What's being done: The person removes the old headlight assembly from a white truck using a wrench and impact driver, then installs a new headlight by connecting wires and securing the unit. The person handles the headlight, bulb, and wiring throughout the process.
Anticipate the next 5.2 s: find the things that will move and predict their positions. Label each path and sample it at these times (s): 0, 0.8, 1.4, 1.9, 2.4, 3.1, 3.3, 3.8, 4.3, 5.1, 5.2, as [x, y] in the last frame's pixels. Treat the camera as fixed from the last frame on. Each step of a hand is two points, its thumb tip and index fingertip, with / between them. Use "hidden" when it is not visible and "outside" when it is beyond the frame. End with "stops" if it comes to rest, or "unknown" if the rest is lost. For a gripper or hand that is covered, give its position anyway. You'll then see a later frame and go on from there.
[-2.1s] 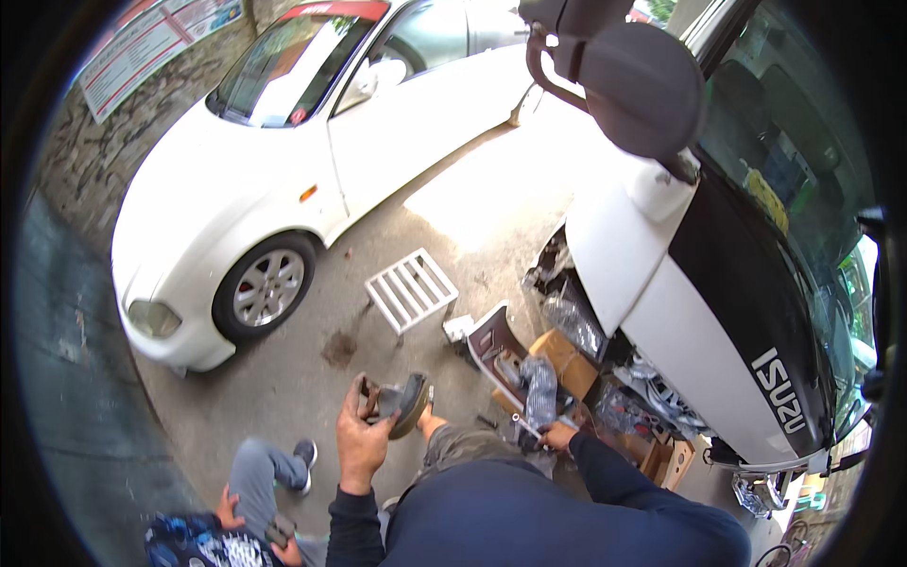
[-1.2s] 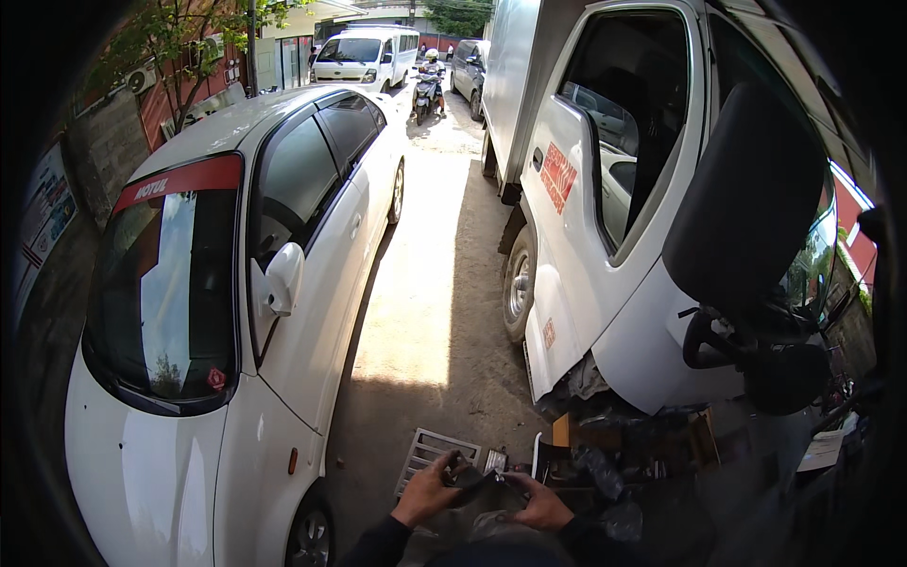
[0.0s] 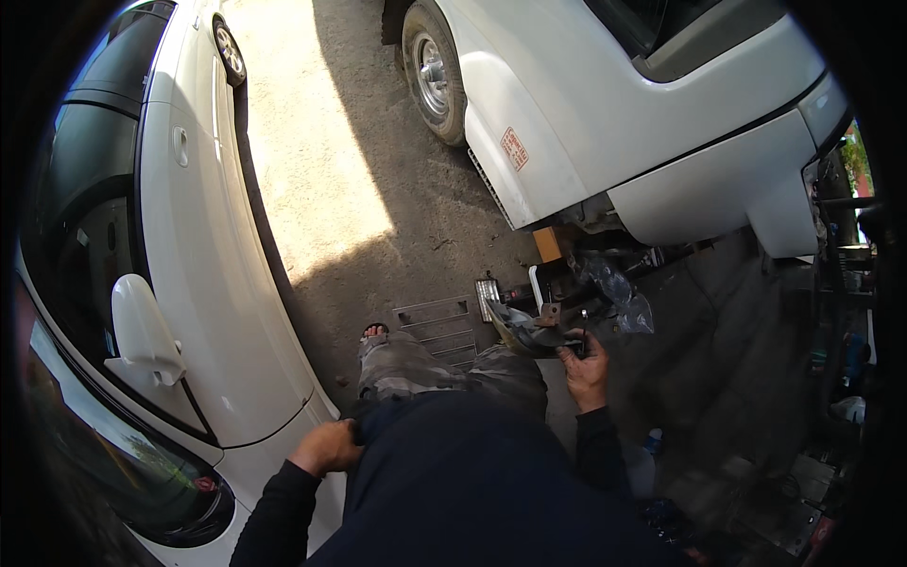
old yellowed headlight assembly: [531, 329] [525, 248] [518, 256] [524, 227] [515, 254] [512, 250] [509, 254] [499, 295] [492, 282] [494, 289] [492, 291]
combination wrench: [584, 333] [559, 256] [545, 245] [566, 237] [549, 256] [545, 248] [536, 251] [506, 290] [518, 315] [499, 323] [496, 325]
left hand: [366, 453]/[352, 439] [345, 363]/[335, 358] [355, 328]/[348, 332] [343, 300]/[333, 302] [426, 326]/[413, 328] [513, 221]/[512, 220] [514, 231]/[521, 232] [491, 301]/[505, 274] [484, 310]/[497, 289] [486, 315]/[503, 305] [482, 318]/[498, 309]
right hand: [555, 346]/[563, 336] [545, 270]/[553, 261] [537, 260]/[541, 252] [547, 245]/[551, 241] [535, 264]/[538, 256] [523, 259]/[530, 254] [518, 264]/[525, 260] [499, 312]/[512, 295] [521, 325]/[525, 316] [498, 346]/[505, 327] [497, 347]/[502, 328]

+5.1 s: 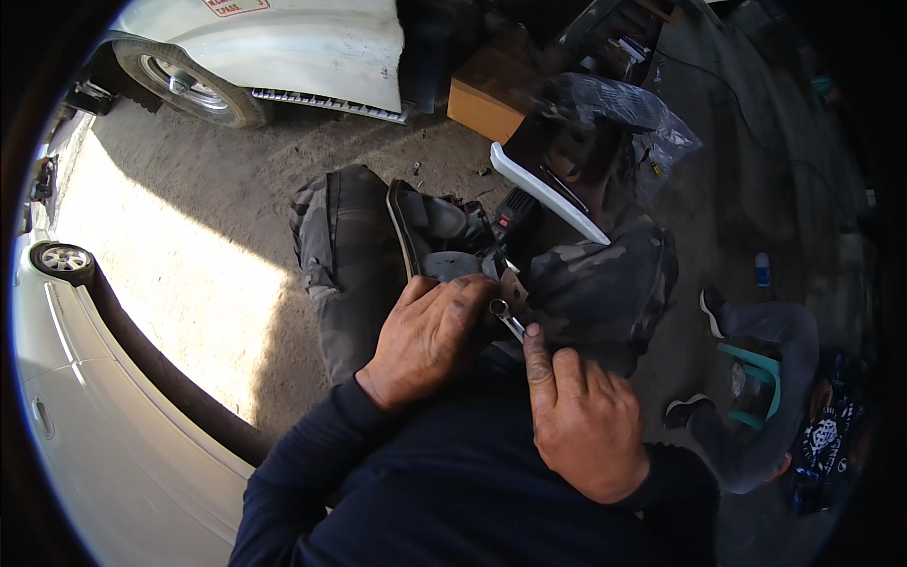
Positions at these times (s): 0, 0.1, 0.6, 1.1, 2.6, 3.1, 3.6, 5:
old yellowed headlight assembly: [446, 258] [451, 263] [454, 270] [455, 245] [253, 292] [370, 240] [358, 247] [376, 274]
combination wrench: [514, 326] [513, 330] [506, 337] [535, 270] [127, 102] [286, 34] [346, 30] [337, 30]
long black socket: hidden hidden hidden hidden [595, 196] [622, 188] [695, 169] [404, 140]
left hand: [477, 322]/[493, 280] [474, 330]/[490, 292] [472, 337]/[483, 306] [486, 305]/[518, 255] [146, 201]/[149, 130] [296, 128]/[267, 109] [291, 85]/[299, 87] [322, 92]/[328, 94]
right hand: [551, 377]/[537, 328] [548, 375]/[531, 331] [541, 385]/[522, 339] [560, 333]/[550, 288] [591, 212]/[595, 216] [599, 208]/[593, 215] [720, 224]/[683, 204] [438, 184]/[457, 152]

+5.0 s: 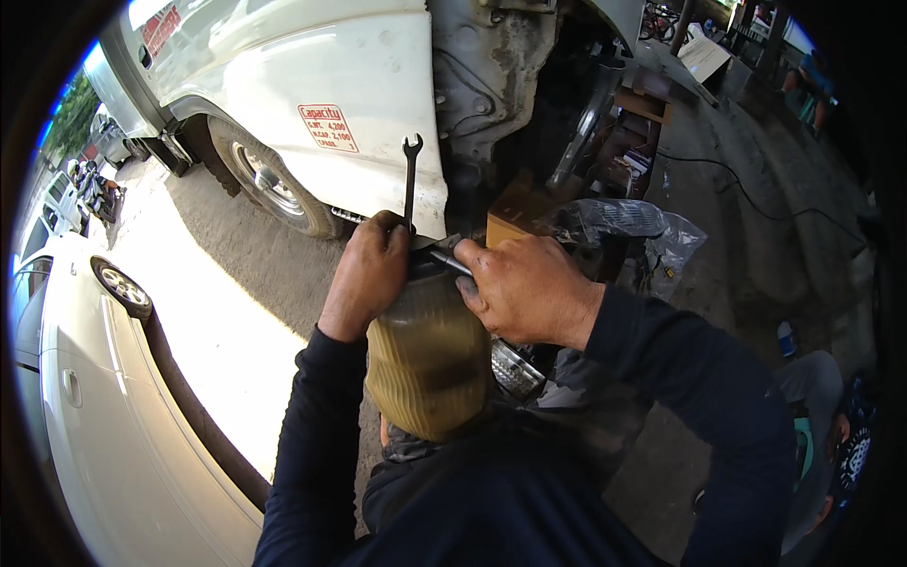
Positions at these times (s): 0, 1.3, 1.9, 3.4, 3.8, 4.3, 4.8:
old yellowed headlight assembly: [428, 350] [457, 345] [461, 344] [467, 348] [453, 347] [449, 350] [433, 355]
combination wrench: [410, 184] [474, 199] [463, 194] [469, 202] [441, 206] [440, 209] [426, 203]
long black socket: [451, 261] [495, 248] [503, 248] [510, 257] [479, 242] [455, 241] [458, 238]
left hand: [402, 225]/[403, 226] [469, 241]/[464, 244] [471, 235]/[469, 233] [482, 238]/[480, 241] [455, 234]/[457, 237] [441, 230]/[439, 241] [430, 234]/[431, 239]
right hand: [470, 287]/[482, 269] [501, 255]/[495, 248] [500, 251]/[494, 236] [508, 272]/[510, 262] [477, 251]/[482, 246] [457, 236]/[461, 242] [447, 236]/[453, 244]

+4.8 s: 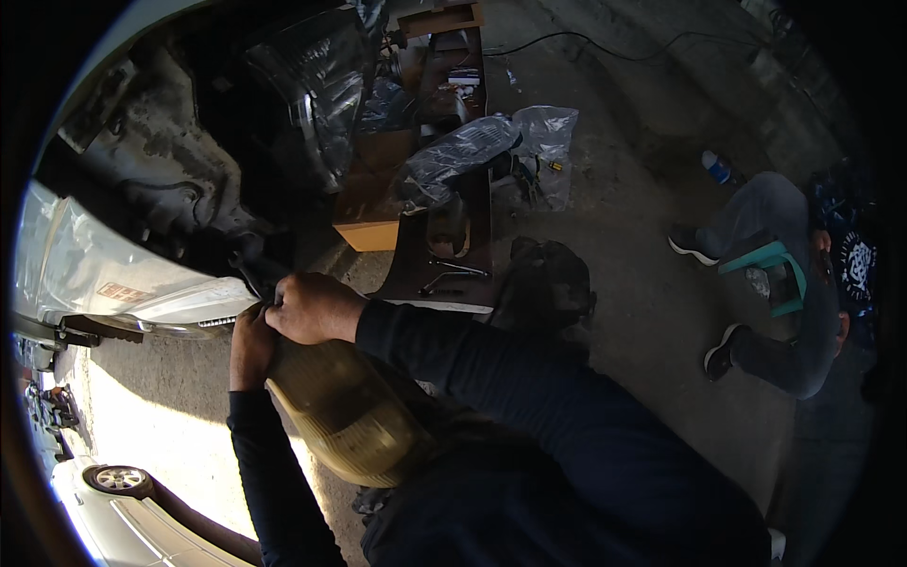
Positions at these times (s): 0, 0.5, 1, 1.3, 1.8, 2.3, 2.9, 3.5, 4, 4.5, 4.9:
old yellowed headlight assembly: [344, 411] [345, 410] [341, 402] [337, 401] [325, 392] [337, 395] [347, 395] [352, 390] [351, 394] [354, 391] [359, 391]
combination wrench: [251, 279] [248, 280] [245, 287] [237, 291] [237, 303] [241, 299] [262, 271] hidden hidden hidden hidden
long black socket: [283, 307] [284, 303] [293, 337] [285, 347] [284, 359] [302, 346] [333, 297] [334, 288] [320, 299] [310, 306] [315, 306]
teal cordless impact driver: [502, 166] [502, 166] [502, 166] [502, 166] [505, 133] [560, 119] [673, 246] [445, 275] [392, 277] [386, 280] [387, 285]
left hand: [270, 307]/[278, 306] [274, 303]/[283, 306] [276, 313]/[281, 321] [271, 317]/[272, 332] [269, 318]/[267, 338] [275, 318]/[278, 331] [297, 296]/[294, 307] [297, 292]/[291, 304] [296, 294]/[290, 306] [297, 289]/[293, 303] [307, 288]/[298, 301]
right hand: [270, 314]/[287, 310] [282, 324]/[298, 299] [401, 227]/[401, 176] [529, 156]/[538, 150] [501, 140]/[514, 139] [571, 107]/[580, 110] [707, 227]/[679, 196] [466, 316]/[449, 261] [403, 316]/[382, 270] [416, 293]/[373, 264] [410, 280]/[356, 259]

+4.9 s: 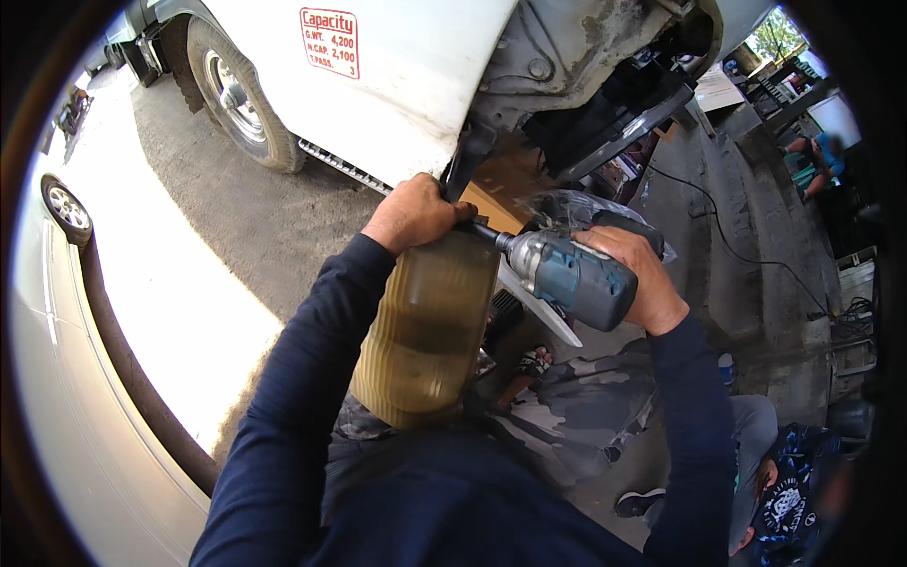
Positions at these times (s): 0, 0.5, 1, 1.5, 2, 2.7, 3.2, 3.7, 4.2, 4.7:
combination wrench: hidden hidden hidden hidden hidden [436, 151] [435, 149] [435, 150] [444, 149] [461, 149]
long black socket: [489, 235] [501, 223] [521, 223] [517, 226] [516, 225] [540, 226] [541, 229] [533, 230] [554, 240] [536, 246]
teal cordless impact driver: [574, 276] [569, 266] [574, 265] [568, 273] [580, 272] [603, 273] [597, 277] [592, 283] [624, 294] [622, 315]
left hand: [469, 212]/[436, 211] [453, 209]/[428, 212] [445, 205]/[420, 210] [445, 204]/[420, 212] [429, 192]/[425, 198] [434, 190]/[412, 198] [433, 187]/[404, 198] [431, 191]/[412, 202] [443, 191]/[437, 201] [458, 193]/[449, 201]
right hand: [582, 286]/[568, 240] [552, 287]/[551, 221] [542, 293]/[544, 215] [540, 295]/[541, 219] [550, 295]/[552, 222] [562, 294]/[571, 219] [556, 298]/[566, 220] [559, 302]/[564, 226] [587, 303]/[590, 232] [593, 325]/[599, 252]

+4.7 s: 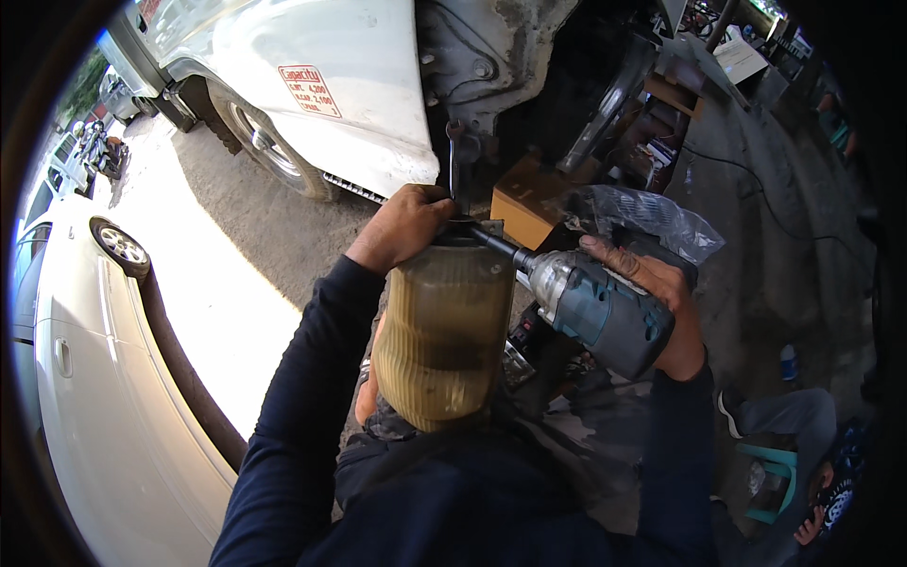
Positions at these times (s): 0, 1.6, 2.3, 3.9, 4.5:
old yellowed headlight assembly: [444, 330] [390, 331] [387, 334] [485, 311] [486, 332]
combination wrench: [453, 162] [366, 153] [362, 157] [489, 172] [536, 178]
long black socket: [500, 245] [673, 316] [654, 308] [672, 320] [672, 320]
teal cordless impact driver: [602, 308] [671, 360] [651, 350] [697, 380] hidden
left hand: [454, 204]/[453, 213] [376, 194]/[363, 189] [364, 200]/[354, 196] [481, 228]/[476, 238] [509, 228]/[502, 238]
right hand: [595, 322]/[589, 243] [652, 352]/[664, 352] [632, 346]/[648, 350] [508, 211]/[511, 184] [523, 200]/[519, 204]

